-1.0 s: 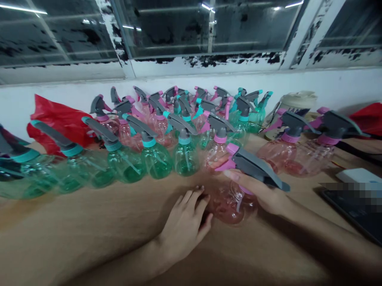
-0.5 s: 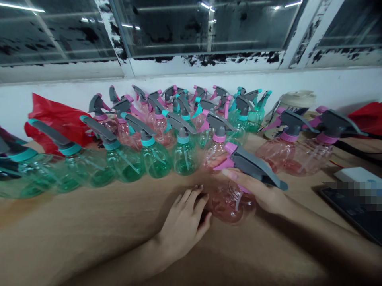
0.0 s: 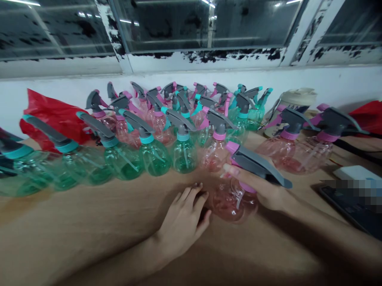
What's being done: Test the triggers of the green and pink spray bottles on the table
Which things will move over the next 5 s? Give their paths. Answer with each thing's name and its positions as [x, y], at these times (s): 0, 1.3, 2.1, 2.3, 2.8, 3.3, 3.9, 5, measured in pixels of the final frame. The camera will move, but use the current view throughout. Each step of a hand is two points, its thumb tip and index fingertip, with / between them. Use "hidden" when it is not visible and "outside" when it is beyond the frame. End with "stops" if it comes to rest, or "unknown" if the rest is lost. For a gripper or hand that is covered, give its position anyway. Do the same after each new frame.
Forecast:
right hand: [229, 173]/[223, 171] [226, 172]/[220, 166] [232, 168]/[229, 174] [231, 172]/[223, 172] [228, 174]/[218, 168] [227, 175]/[221, 170] [234, 172]/[220, 168] [232, 167]/[222, 161]

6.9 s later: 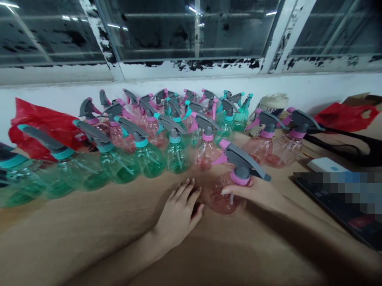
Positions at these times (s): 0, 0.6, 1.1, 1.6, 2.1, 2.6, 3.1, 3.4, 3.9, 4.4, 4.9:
pink spray bottle: [233, 184] [248, 159] [236, 144] [236, 137] stops
pink spray bottle: [262, 139] [262, 139] [262, 139] [262, 139] [261, 138] [267, 151] [244, 198] [227, 211] [230, 201] [239, 184] [241, 182]
left hand: [199, 205]/[201, 190] [199, 203]/[200, 189] [199, 200]/[202, 186] [204, 199]/[209, 185] [232, 212]/[245, 201] [241, 208]/[250, 190] [249, 232]/[237, 185] [231, 243]/[222, 198] [230, 237]/[217, 187] [208, 221]/[206, 194] [207, 217]/[206, 193]
right hand: [223, 191]/[223, 183] [242, 170]/[249, 155] [233, 148]/[242, 135] [243, 147]/[249, 133] [267, 139]/[276, 131] [265, 153]/[278, 144] [253, 218]/[262, 200] [235, 236]/[227, 182] [220, 185]/[216, 183] [227, 166]/[227, 168] [234, 167]/[225, 164]

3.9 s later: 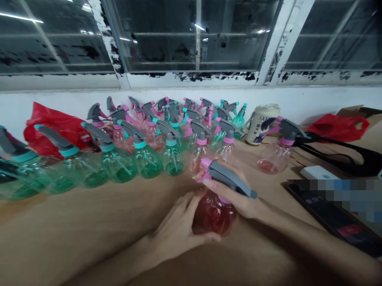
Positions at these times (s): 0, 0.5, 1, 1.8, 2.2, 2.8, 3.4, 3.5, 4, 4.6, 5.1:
pink spray bottle: [218, 203] [226, 185] [227, 183] [229, 184] stops
left hand: [217, 238]/[208, 189] [199, 223]/[199, 196] [198, 219]/[199, 195] unknown
right hand: [205, 184]/[202, 182] [214, 167]/[215, 170] [219, 168]/[213, 166] [220, 167]/[214, 166] [219, 168]/[211, 164] [218, 166]/[212, 165] [219, 164]/[218, 168] [218, 166]/[215, 166] [218, 167]/[215, 165] [219, 171]/[214, 172] [219, 167]/[214, 167]

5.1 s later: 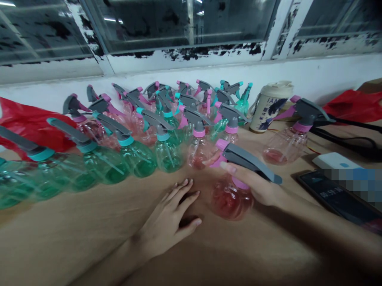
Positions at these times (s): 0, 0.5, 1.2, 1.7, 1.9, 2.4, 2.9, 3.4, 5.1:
right hand: [221, 167]/[214, 167] [220, 167]/[212, 161] [221, 166]/[218, 166] [222, 167]/[219, 168] [221, 166]/[216, 165] [222, 169]/[216, 165] [221, 165]/[220, 170] [221, 164]/[220, 167] [223, 186]/[227, 181]

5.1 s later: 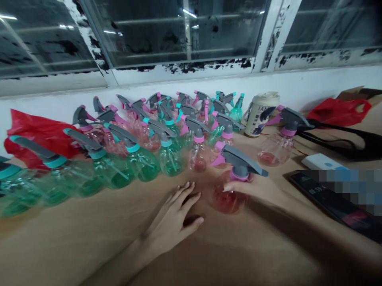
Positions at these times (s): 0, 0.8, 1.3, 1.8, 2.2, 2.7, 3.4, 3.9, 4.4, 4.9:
pink spray bottle: [234, 181] [258, 149] [251, 139] stops
pink spray bottle: [281, 139] [281, 139] [281, 139] [281, 139] [282, 135] [290, 173] [226, 196] [224, 192] [229, 186] [230, 186]
left hand: [200, 219]/[200, 195] [203, 209]/[207, 192] [213, 207]/[218, 191] [220, 202]/[228, 191] [227, 204]/[234, 192] [249, 208]/[244, 178] [236, 231]/[219, 187] [218, 232]/[210, 187] [212, 228]/[206, 190] [211, 224]/[208, 191]
right hand: [222, 185]/[225, 181] [255, 149]/[259, 142] [250, 140]/[255, 133] [294, 135]/[296, 132] [289, 121]/[286, 124] [301, 161]/[297, 156] [219, 204]/[211, 167] [213, 182]/[202, 171] [217, 172]/[210, 167] [220, 171]/[215, 177]

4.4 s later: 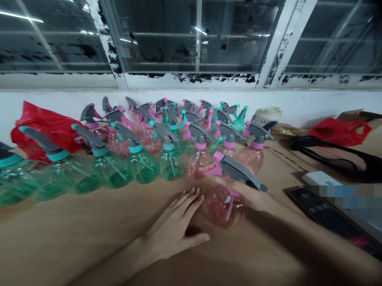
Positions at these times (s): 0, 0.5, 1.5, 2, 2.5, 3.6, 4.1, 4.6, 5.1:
pink spray bottle: [228, 195] [227, 192] [230, 188] [229, 190] stops
left hand: [207, 239]/[204, 198] [207, 234]/[206, 199] [203, 227]/[204, 200] unknown
right hand: [217, 179]/[210, 174] [220, 179]/[215, 185] [217, 178]/[211, 171] [218, 180]/[215, 177] [220, 181]/[216, 183] [217, 183]/[207, 181] [216, 178]/[220, 183] [216, 182]/[205, 181] [217, 183]/[205, 177]

